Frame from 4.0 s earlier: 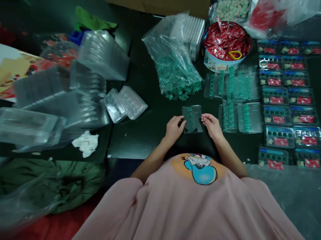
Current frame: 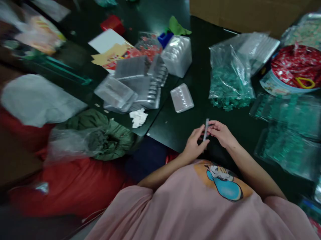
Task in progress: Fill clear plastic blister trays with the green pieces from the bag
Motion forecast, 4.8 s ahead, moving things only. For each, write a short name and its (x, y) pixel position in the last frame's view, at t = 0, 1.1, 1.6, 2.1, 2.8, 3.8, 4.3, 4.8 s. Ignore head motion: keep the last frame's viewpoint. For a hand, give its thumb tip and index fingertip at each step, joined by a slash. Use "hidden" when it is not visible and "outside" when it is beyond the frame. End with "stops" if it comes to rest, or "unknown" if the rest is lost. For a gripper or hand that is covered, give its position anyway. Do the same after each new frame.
clear blister tray (nested bunch): (206, 131) (210, 137) (204, 135) (204, 133) (207, 139) (206, 139) (206, 139) (218, 127)
clear empty blister tray: hidden (224, 136) (219, 139) (219, 144) hidden hidden hidden hidden
left hand: (207, 141)/(206, 126) (212, 136)/(209, 125) (206, 134)/(204, 125) (207, 137)/(208, 125) (211, 138)/(209, 126) (210, 137)/(208, 124) (210, 137)/(208, 124) (221, 125)/(220, 112)
right hand: (207, 131)/(207, 125) (220, 139)/(219, 133) (224, 133)/(227, 124) (223, 137)/(224, 131) (213, 135)/(214, 132) (212, 135)/(213, 132) (212, 135)/(212, 132) (224, 123)/(226, 121)

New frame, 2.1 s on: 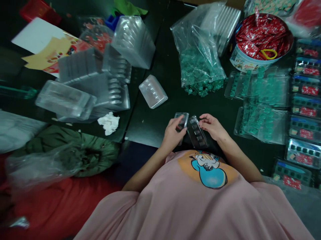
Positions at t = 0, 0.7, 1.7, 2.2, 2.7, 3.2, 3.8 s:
clear blister tray (nested bunch): (181, 125) (183, 131) (183, 131) (183, 131) (192, 116) (196, 109) (201, 109)
left hand: (184, 129)/(183, 116) (188, 129)/(185, 117) (187, 128)/(184, 115) (186, 128)/(183, 115) (195, 113)/(193, 101) (203, 103)/(201, 92) (208, 103)/(206, 91)
right hand: (199, 125)/(200, 119) (188, 125)/(190, 122) (187, 125)/(189, 122) (186, 125)/(188, 122) (195, 111)/(198, 108) (200, 102)/(206, 100) (209, 104)/(213, 102)

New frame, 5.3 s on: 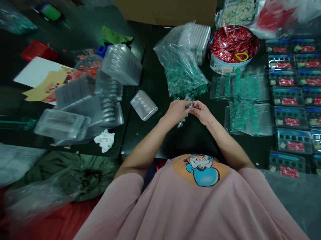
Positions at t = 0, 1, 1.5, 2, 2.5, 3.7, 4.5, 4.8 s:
clear blister tray (nested bunch): (185, 112) (175, 108) (172, 108) (172, 108) (160, 97) (163, 119) (166, 124) (170, 125)
clear empty blister tray: hidden (205, 119) (217, 112) stops
clear empty blister tray: hidden hidden (184, 124) (185, 126) (184, 119) (186, 116) (171, 126) (171, 126)
left hand: (191, 108)/(193, 107) (192, 112)/(197, 105) (200, 122)/(201, 112) (171, 119)/(176, 109) (155, 109)/(156, 100) (160, 124)/(161, 119) (164, 116)/(163, 118) (168, 117)/(167, 119)
right hand: (189, 108)/(195, 107) (211, 110)/(209, 103) (213, 119)/(208, 115) (199, 120)/(192, 114) (197, 122)/(193, 116) (199, 112)/(196, 102) (165, 120)/(160, 115) (168, 121)/(164, 119)

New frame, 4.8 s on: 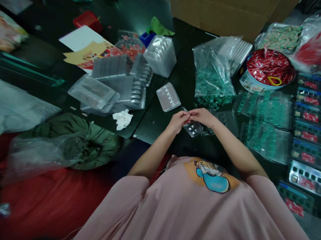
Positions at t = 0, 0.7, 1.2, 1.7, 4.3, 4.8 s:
clear blister tray (nested bunch): (191, 123) (190, 125) (190, 126) (179, 123) (160, 124) (160, 124)
clear blister tray (nested bunch): (169, 97) (169, 97) (169, 97) (169, 97) (144, 76) (197, 100)
left hand: (192, 115)/(189, 116) (193, 117)/(190, 118) (193, 119)/(190, 119) (174, 118)/(173, 119) (135, 84)/(138, 81) (178, 96)/(169, 83)
right hand: (190, 118)/(186, 115) (191, 120)/(189, 116) (194, 122)/(188, 116) (200, 120)/(197, 116) (172, 92)/(174, 85) (201, 99)/(202, 97)

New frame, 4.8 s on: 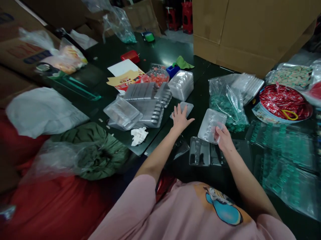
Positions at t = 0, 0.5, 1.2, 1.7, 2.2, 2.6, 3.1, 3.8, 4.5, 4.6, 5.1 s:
clear blister tray (nested bunch): (212, 126) (213, 132) (213, 130) (216, 134) (217, 134) (211, 129) (218, 137) (220, 140) (218, 141) (217, 141) (211, 142)
clear empty blister tray: (183, 111) (181, 109) (175, 110) stops
left hand: (193, 120)/(186, 108) (182, 116)/(182, 107) (213, 131)/(204, 118) (218, 131)/(212, 119) (218, 134)/(215, 133) (212, 131)/(213, 131) (218, 134)/(215, 135) (219, 135)/(216, 137) (217, 135)/(215, 138) (217, 135)/(215, 138) (213, 138)/(209, 141)
right hand: (216, 127)/(216, 124) (218, 133)/(218, 129) (218, 133)/(217, 124) (216, 141)/(216, 125) (214, 138)/(214, 123) (213, 135)/(213, 122) (214, 142)/(213, 122) (212, 139)/(214, 120) (217, 135)/(213, 121) (216, 133)/(213, 120) (210, 135)/(211, 122)

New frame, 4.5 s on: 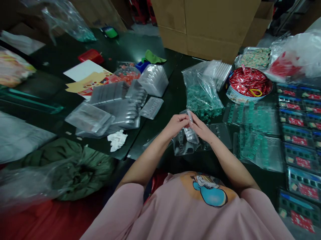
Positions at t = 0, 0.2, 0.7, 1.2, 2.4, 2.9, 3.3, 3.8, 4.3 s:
clear blister tray (nested bunch): (191, 127) (190, 127) (185, 129) (193, 124) (197, 124) (198, 124) (206, 138) (213, 160) (213, 160)
clear empty blister tray: hidden hidden hidden (172, 122) (176, 115) (175, 118) (176, 114) (194, 129) (201, 129)
left hand: (191, 122)/(190, 125) (190, 122)/(189, 125) (187, 125)/(184, 129) (172, 121)/(168, 121) (176, 119)/(172, 111) (173, 115)/(171, 108) (175, 108)/(173, 103) (197, 119)/(195, 113) (200, 123)/(198, 114)
right hand: (189, 122)/(186, 110) (190, 120)/(187, 110) (186, 124)/(185, 111) (195, 119)/(198, 106) (200, 116)/(203, 108) (205, 114)/(207, 107) (209, 130)/(210, 120) (213, 137)/(214, 125) (210, 123)/(207, 116)

